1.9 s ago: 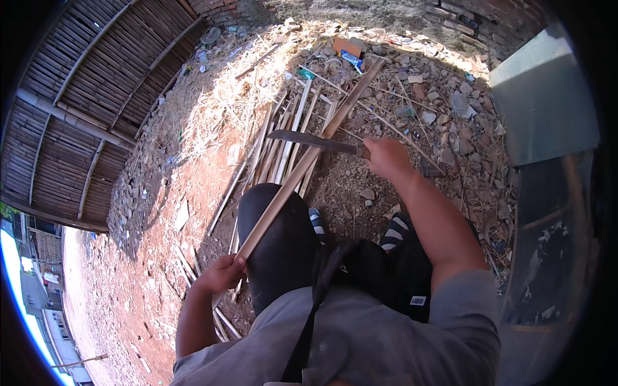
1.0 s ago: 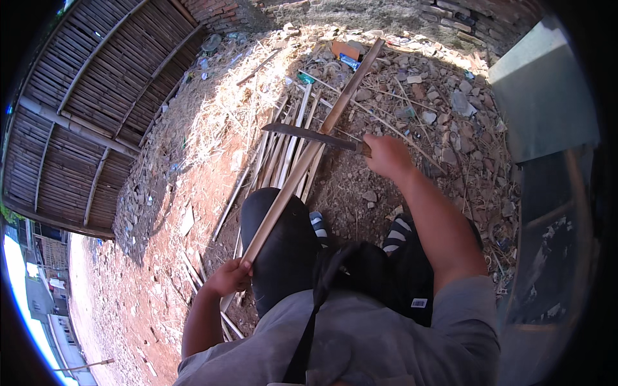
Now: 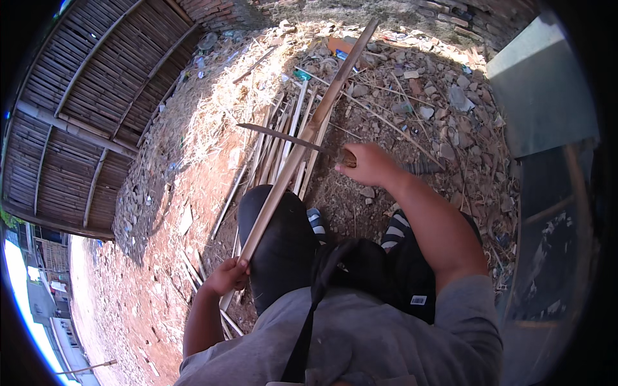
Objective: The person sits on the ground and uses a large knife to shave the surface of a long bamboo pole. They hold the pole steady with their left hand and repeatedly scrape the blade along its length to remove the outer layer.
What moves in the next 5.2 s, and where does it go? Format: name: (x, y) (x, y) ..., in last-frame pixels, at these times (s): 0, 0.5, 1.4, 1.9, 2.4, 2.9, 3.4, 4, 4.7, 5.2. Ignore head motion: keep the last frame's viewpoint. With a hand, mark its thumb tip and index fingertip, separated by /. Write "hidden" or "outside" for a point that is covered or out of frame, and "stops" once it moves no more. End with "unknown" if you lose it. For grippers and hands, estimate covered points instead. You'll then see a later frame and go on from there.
long bamboo strip: (307, 135) (309, 141) (314, 155) (312, 147) (311, 150) (321, 149) (317, 150) (318, 150) (323, 151) (323, 153)
large knife with wooden handle: (299, 142) (318, 133) (384, 102) (289, 190) (313, 142) (319, 135) (292, 197) (293, 188) (315, 143) (328, 132)
left hand: (246, 260)/(247, 272) (245, 260)/(247, 273) (250, 262)/(231, 266) (253, 265)/(234, 269) (254, 263)/(237, 269) (254, 263)/(237, 267) stops
right hand: (342, 168)/(348, 158) (363, 155)/(367, 145) (400, 134)/(407, 127) (347, 181)/(346, 171) (359, 164)/(361, 155) (365, 154)/(371, 145) (327, 202)/(344, 180) (350, 185)/(351, 172) (363, 165)/(364, 157) (375, 153)/(380, 143)

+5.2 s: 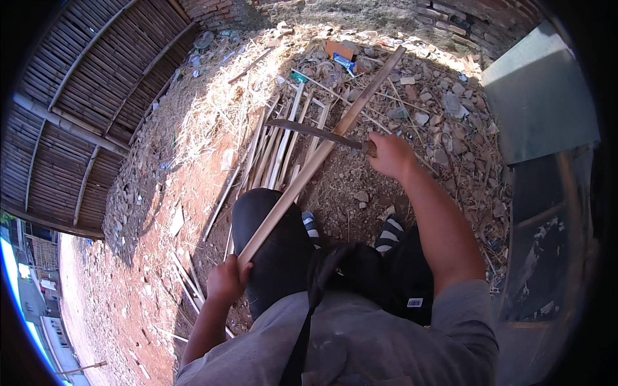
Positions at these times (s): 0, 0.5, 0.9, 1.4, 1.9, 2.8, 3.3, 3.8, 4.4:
large knife with wooden handle: (326, 135) (309, 156) (326, 132) (298, 170) (380, 91) (315, 149) (313, 137) (322, 141) (303, 178)
right hand: (373, 157)/(378, 147) (356, 171)/(361, 161) (378, 154)/(378, 142) (352, 177)/(352, 168) (403, 137)/(408, 126) (364, 169)/(368, 156) (360, 170)/(361, 160) (371, 165)/(369, 156) (366, 171)/(362, 161)

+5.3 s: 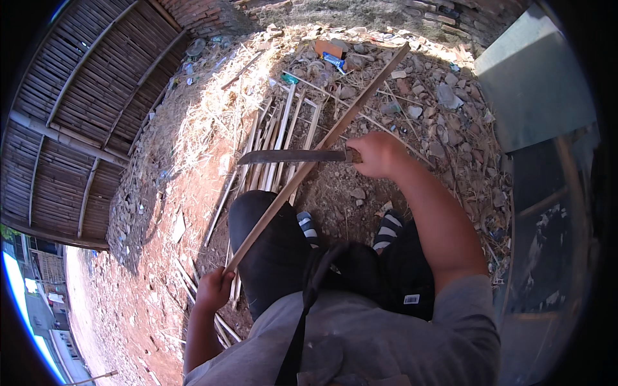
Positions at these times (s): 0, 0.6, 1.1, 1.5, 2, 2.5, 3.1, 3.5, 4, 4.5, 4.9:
large knife with wooden handle: (305, 155) (367, 93) (378, 81) (389, 86) (362, 72) (292, 165) (286, 178) (289, 174) (293, 183) (291, 170) (307, 146)
left hand: (231, 272)/(226, 278) (219, 282)/(215, 285) (213, 287)/(209, 287) (219, 288)/(214, 286) (234, 273)/(229, 279) stops
right hand: (360, 164)/(358, 152) (389, 138)/(392, 127) (366, 119)/(367, 117) (370, 111)/(370, 111) (368, 124)/(375, 121) (342, 177)/(345, 163) (346, 170)/(345, 163) (351, 163)/(348, 154) (354, 167)/(351, 158) (349, 174)/(346, 159) (363, 155)/(361, 145)

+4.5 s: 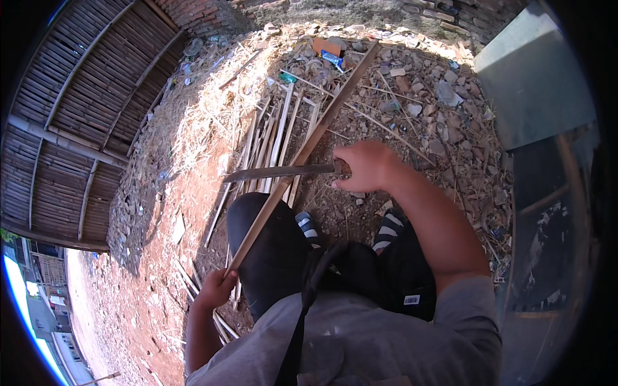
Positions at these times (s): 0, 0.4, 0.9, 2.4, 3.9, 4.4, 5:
long bamboo strip: (303, 155) (310, 164) (311, 157) (307, 167) (312, 165) (313, 157) (299, 162)
large knife with wooden handle: (290, 171) (305, 146) (311, 136) (328, 124) (312, 139) (325, 129) (294, 170)
left hand: (236, 272)/(232, 282) (234, 270)/(230, 278) (232, 273)/(229, 280) (230, 272)/(225, 284) (230, 278)/(225, 284) (228, 276)/(225, 281) (239, 278)/(239, 292)
right hand: (348, 174)/(345, 159) (362, 154)/(360, 144) (372, 151)/(369, 139) (372, 146)/(371, 138) (375, 147)/(374, 137) (380, 145)/(380, 134) (347, 172)/(345, 160)

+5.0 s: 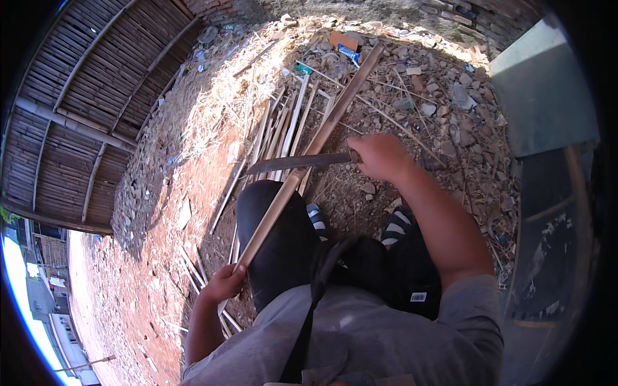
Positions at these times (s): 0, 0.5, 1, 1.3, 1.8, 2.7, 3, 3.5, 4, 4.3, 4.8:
long bamboo strip: (311, 153) (311, 156) (299, 148) (306, 154) (311, 152) (325, 166) (325, 167) (324, 161) (326, 160) (323, 158) (319, 157)
large knife with wooden handle: (307, 161) (301, 173) (281, 171) (302, 140) (319, 122) (315, 144) (344, 101) (338, 112) (314, 150) (330, 127) (320, 130)
left hand: (244, 267)/(244, 282) (250, 268)/(236, 271) (251, 268)/(246, 273) (251, 267)/(246, 271) (249, 268)/(242, 271) (249, 280)/(247, 280) (248, 278)/(242, 279) (255, 280)/(244, 280) (256, 276)/(241, 279) stops
right hand: (359, 166)/(358, 154) (353, 176)/(353, 164) (336, 181)/(336, 168) (347, 162)/(349, 153) (364, 149)/(365, 140) (370, 160)/(371, 146) (388, 142)/(386, 134) (380, 144)/(385, 136) (364, 163)/(371, 154) (367, 153)/(376, 147) (367, 156)/(370, 149)

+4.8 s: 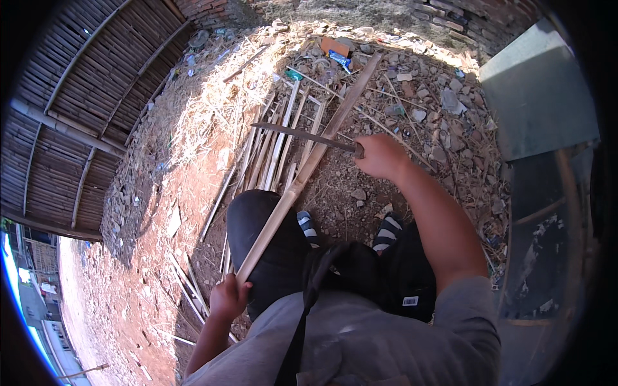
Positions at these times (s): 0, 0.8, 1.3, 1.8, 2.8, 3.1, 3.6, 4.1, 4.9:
long bamboo strip: (310, 164) (318, 171) (308, 162) (297, 157) (300, 153) (307, 159) (304, 153) (307, 165) (310, 159)
large knife with wooden handle: (312, 137) (348, 114) (323, 103) (307, 153) (308, 128) (295, 160) (337, 104) (348, 105) (343, 109)
left hand: (249, 283)/(234, 285) (248, 280)/(233, 283) (245, 283)/(236, 288) (236, 276)/(234, 279) (235, 274)/(233, 276) (232, 275)/(229, 278) (232, 275)/(229, 276) (222, 282)/(219, 282) (221, 279)/(218, 278)
right hand: (359, 163)/(362, 156) (375, 150)/(379, 138) (366, 153)/(369, 136) (357, 175)/(356, 156) (358, 156)/(359, 147) (353, 161)/(352, 150) (379, 144)/(380, 135) (381, 142)/(382, 132) (392, 133)/(394, 124)

